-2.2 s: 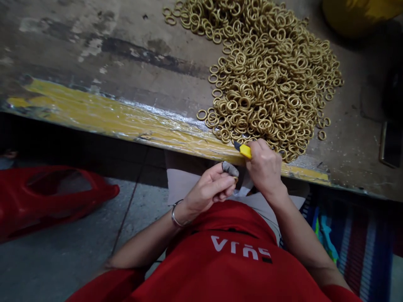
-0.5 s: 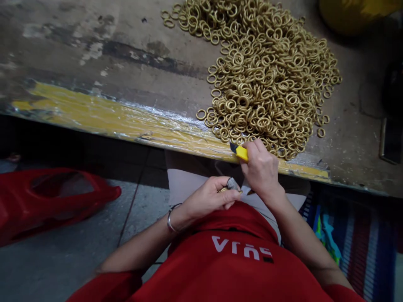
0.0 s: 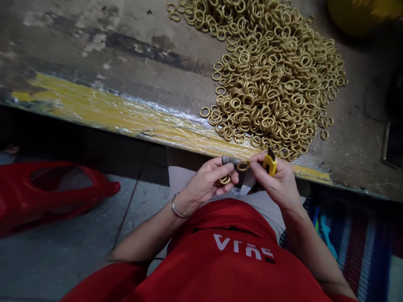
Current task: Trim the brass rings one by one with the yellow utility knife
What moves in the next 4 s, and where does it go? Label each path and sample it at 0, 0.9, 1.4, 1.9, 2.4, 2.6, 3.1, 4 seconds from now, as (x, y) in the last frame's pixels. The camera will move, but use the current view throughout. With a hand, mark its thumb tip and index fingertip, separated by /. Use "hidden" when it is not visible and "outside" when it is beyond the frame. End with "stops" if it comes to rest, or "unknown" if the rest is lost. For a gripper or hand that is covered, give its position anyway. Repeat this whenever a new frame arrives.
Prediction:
yellow utility knife: (270, 163) (284, 173) (294, 165) (292, 171) (269, 182) (286, 165) (285, 161) (265, 184)
handful of brass rings: (224, 179) (242, 192) (246, 183) (247, 173) (251, 176) (252, 192) (253, 186) (246, 177)
brass ring: (243, 166) (263, 194) hidden hidden hidden hidden hidden hidden
brass ring: hidden (276, 155) (279, 158) (267, 170) (269, 172) (275, 191) hidden hidden
left hand: (237, 165)/(236, 171) (265, 202)/(251, 205) (260, 172)/(257, 177) (264, 177)/(260, 179) (266, 178)/(259, 181) (268, 194)/(261, 196) (266, 176)/(266, 178) (263, 178)/(255, 183)
right hand: (252, 163)/(251, 169) (284, 170)/(278, 164) (277, 161)/(276, 168) (276, 171)/(273, 179) (274, 177)/(270, 180) (292, 172)/(285, 172) (285, 162)/(282, 164) (269, 185)/(264, 186)

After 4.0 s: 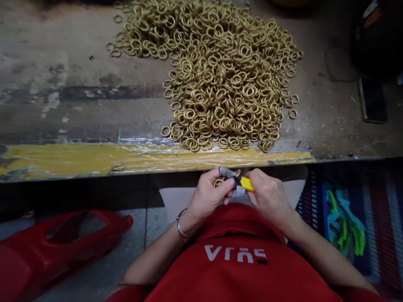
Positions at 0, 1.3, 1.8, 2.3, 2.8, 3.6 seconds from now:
yellow utility knife: (246, 183) (256, 150) (266, 145) (255, 148) stops
handful of brass rings: (219, 183) (227, 177) (216, 174) hidden hidden (216, 176)
brass ring: hidden (239, 156) (225, 145) (235, 149) (237, 151) (233, 152)
left hand: (235, 179)/(231, 186) (236, 155)/(233, 155) (231, 146)/(224, 155) (236, 151)/(233, 152) (237, 149)/(233, 151) (234, 156)/(233, 156)
right hand: (248, 183)/(246, 184) (246, 147)/(243, 151) (247, 144)/(244, 145) (236, 152)/(233, 149) unknown

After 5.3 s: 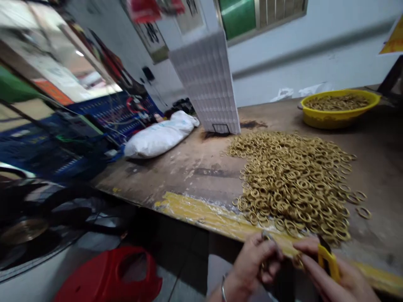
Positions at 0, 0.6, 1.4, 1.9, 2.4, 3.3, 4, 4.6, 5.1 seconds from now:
yellow utility knife: (328, 261) (320, 249) (304, 279) (336, 263) (347, 242) (347, 245) (347, 249) (346, 259) (333, 272)
handful of brass rings: (266, 265) (270, 255) (273, 255) outside hidden hidden hidden hidden hidden
brass ring: (299, 261) (293, 252) (294, 255) outside hidden hidden hidden hidden hidden
brass ring: hidden hidden hidden hidden hidden (312, 236) (313, 234) (310, 246) (309, 242)
brass ring: hidden hidden hidden hidden hidden hidden (324, 255) (323, 267) hidden
left hand: (274, 238)/(278, 253) (288, 253)/(291, 261) (294, 262)/(284, 268) outside (284, 287)/(278, 284) (316, 242)/(313, 243) (315, 239)/(306, 234) (313, 251)/(311, 241) (312, 245)/(306, 240)
right hand: (298, 255)/(293, 245) (296, 247)/(296, 237) (320, 286)/(301, 269) (348, 274)/(333, 265) (339, 238)/(338, 241) (322, 237)/(321, 239) (325, 243)/(318, 228) (322, 252)/(323, 253) (320, 275)/(315, 261)

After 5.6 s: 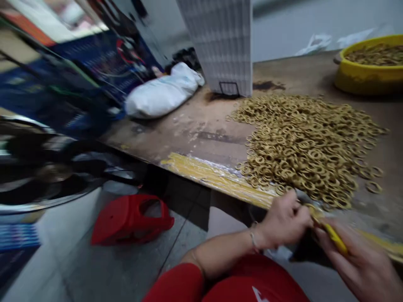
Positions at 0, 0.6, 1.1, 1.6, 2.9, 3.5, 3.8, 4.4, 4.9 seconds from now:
yellow utility knife: (334, 237) (338, 234) (354, 229) (379, 237) (313, 245) (343, 221) (353, 224) (326, 245) (371, 229)
handful of brass rings: hidden hidden hidden hidden hidden hidden (298, 236) (301, 240) (304, 245)
brass ring: (314, 214) (308, 214) (322, 213) (292, 202) (307, 227) (317, 245) hidden hidden hidden
brass ring: hidden (316, 237) (327, 234) (348, 234) hidden hidden hidden hidden hidden
brass ring: hidden hidden hidden hidden hidden hidden hidden (315, 227) (334, 256)
left hand: (305, 211)/(295, 211) (312, 210)/(303, 215) (323, 207)/(305, 211) (297, 200)/(291, 201) (304, 235)/(300, 238) (318, 248)/(309, 249) (313, 226)/(311, 238) (318, 235)/(307, 236) (337, 267)/(320, 266)
right hand: (318, 237)/(311, 227) (318, 227)/(316, 234) (327, 217)/(323, 220) (344, 219)/(350, 228) (319, 249)/(309, 239) (337, 217)/(343, 225) (345, 221)/(344, 228) (333, 247)/(320, 235) (364, 226)/(360, 227)

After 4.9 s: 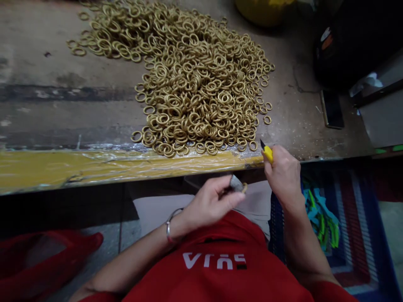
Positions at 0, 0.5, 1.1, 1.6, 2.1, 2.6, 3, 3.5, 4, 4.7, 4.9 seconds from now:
yellow utility knife: (267, 153) (261, 152) (250, 171) (236, 187) (253, 144) (253, 153) (238, 175) (237, 177) (246, 147) (246, 172) (234, 182)
handful of brass rings: (223, 193) (216, 176) hidden hidden (208, 188) (208, 184) (209, 180) (209, 176) (210, 180) (205, 182) (204, 181)
brass ring: (253, 146) (244, 155) (227, 176) (226, 176) (226, 186) hidden hidden hidden hidden hidden hidden
brass ring: hidden hidden hidden hidden hidden (233, 156) (224, 170) (227, 166) (225, 176) hidden hidden
brass ring: hidden hidden hidden hidden hidden hidden (240, 151) (240, 151) (232, 159) (218, 173) (216, 173)
left hand: (246, 196)/(236, 201) (235, 175)/(234, 174) (229, 181)/(223, 185) (227, 184)/(222, 190) (230, 193)/(221, 195) (226, 164)/(224, 165) (226, 174)/(223, 178) (225, 174)/(224, 178) (226, 179)/(224, 177) (224, 179)/(221, 181) (218, 176)/(218, 184)
right hand: (263, 153)/(262, 154) (246, 156)/(250, 157) (235, 173)/(233, 168) (241, 185)/(235, 185) (245, 141)/(250, 149) (239, 152)/(240, 156) (239, 174)/(233, 171) (242, 174)/(236, 173) (249, 151)/(247, 151) (228, 173)/(224, 175) (234, 183)/(225, 181)

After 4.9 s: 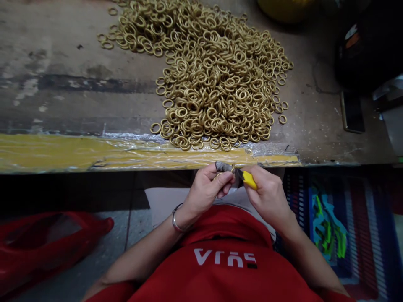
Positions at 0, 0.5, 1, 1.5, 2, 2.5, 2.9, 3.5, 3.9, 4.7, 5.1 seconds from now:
yellow utility knife: (247, 179) (259, 163) (238, 181) (245, 140) (253, 148) (238, 173) (236, 175) (227, 148) (247, 155) (238, 182) (233, 179)
handful of brass rings: (219, 175) (221, 186) (214, 179) (208, 178) (200, 177) (208, 191) (210, 177) (201, 189) (199, 179) (205, 176) (205, 180)
brass ring: (233, 168) (240, 181) (229, 171) (217, 172) hidden hidden hidden hidden hidden hidden hidden
brass ring: hidden hidden hidden hidden (230, 150) (225, 172) (225, 167) hidden hidden hidden hidden
brass ring: hidden hidden hidden hidden hidden hidden hidden hidden (224, 157) (224, 172) (223, 169)
left hand: (233, 172)/(231, 180) (238, 190)/(232, 195) (226, 176)/(227, 178) (218, 174)/(214, 184) (205, 160)/(216, 172) (225, 174)/(223, 179) (225, 174)/(222, 180) (214, 171)/(217, 175) (213, 162)/(213, 161) (223, 175)/(218, 179) (221, 178)/(221, 177)
right hand: (248, 180)/(238, 177) (259, 166)/(252, 164) (244, 183)/(236, 179) (249, 144)/(239, 135) (237, 150)/(236, 155) (238, 173)/(227, 168) (243, 174)/(236, 173) (234, 149)/(228, 149) (227, 153)/(230, 158) (238, 181)/(235, 182) (233, 175)/(234, 178)

